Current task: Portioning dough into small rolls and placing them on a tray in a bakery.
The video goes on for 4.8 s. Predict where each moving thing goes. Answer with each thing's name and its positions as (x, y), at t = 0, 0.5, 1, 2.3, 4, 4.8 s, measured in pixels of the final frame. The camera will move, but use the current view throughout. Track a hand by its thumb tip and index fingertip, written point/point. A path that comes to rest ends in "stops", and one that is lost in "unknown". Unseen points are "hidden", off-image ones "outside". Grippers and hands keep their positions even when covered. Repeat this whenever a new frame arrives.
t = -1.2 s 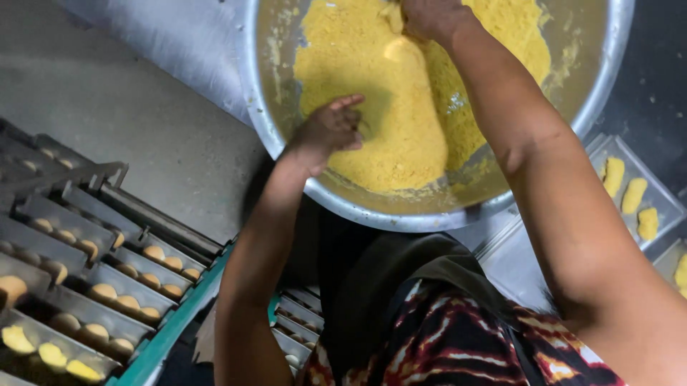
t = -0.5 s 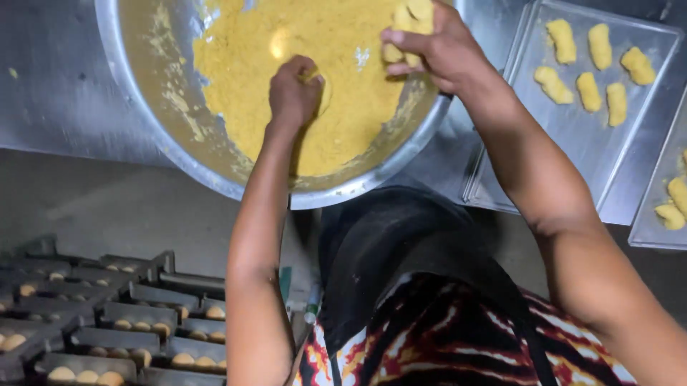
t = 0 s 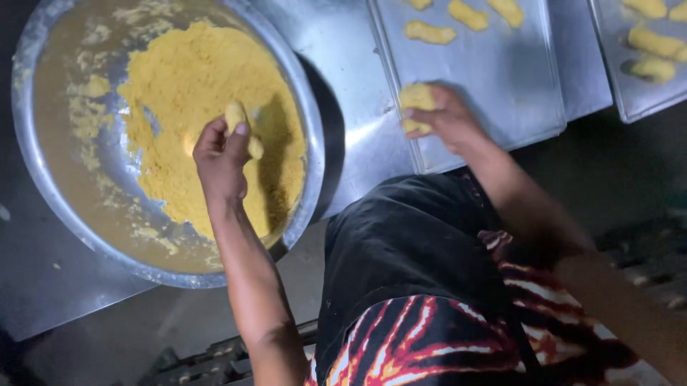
bunch of yellow dough rolls: (416, 108) (481, 57) (477, 47) stops
yellow dough roll: (242, 127) (444, 89) (419, 72) stops
left hand: (251, 127)/(242, 114) (429, 96)/(436, 83) (404, 60)/(410, 45) (219, 211)/(206, 208) (210, 214)/(202, 213) (208, 210)/(200, 209)
right hand: (408, 110)/(407, 91) (480, 69)/(488, 44) (486, 42)/(499, 11) (380, 73)/(374, 49) (186, 101)/(172, 86) (204, 45)/(202, 19)

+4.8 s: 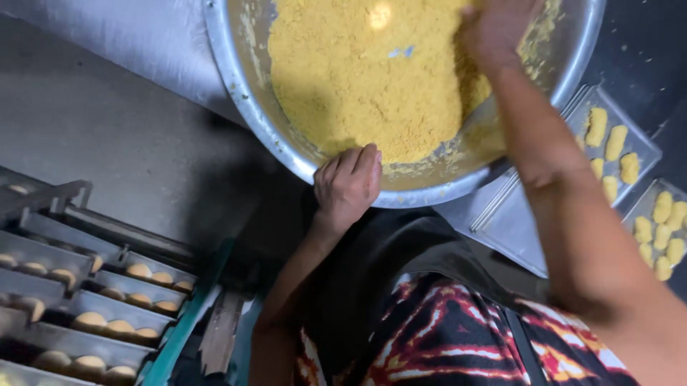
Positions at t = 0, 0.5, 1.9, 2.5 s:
yellow dough roll: hidden hidden (382, 157) (500, 223)
left hand: (379, 156)/(375, 147) (384, 152)/(381, 145) (391, 151)/(404, 134) (439, 170)/(436, 151)
right hand: (447, 27)/(465, 14) (383, 20)/(371, 1) (383, 167)/(392, 126) (493, 226)/(510, 218)

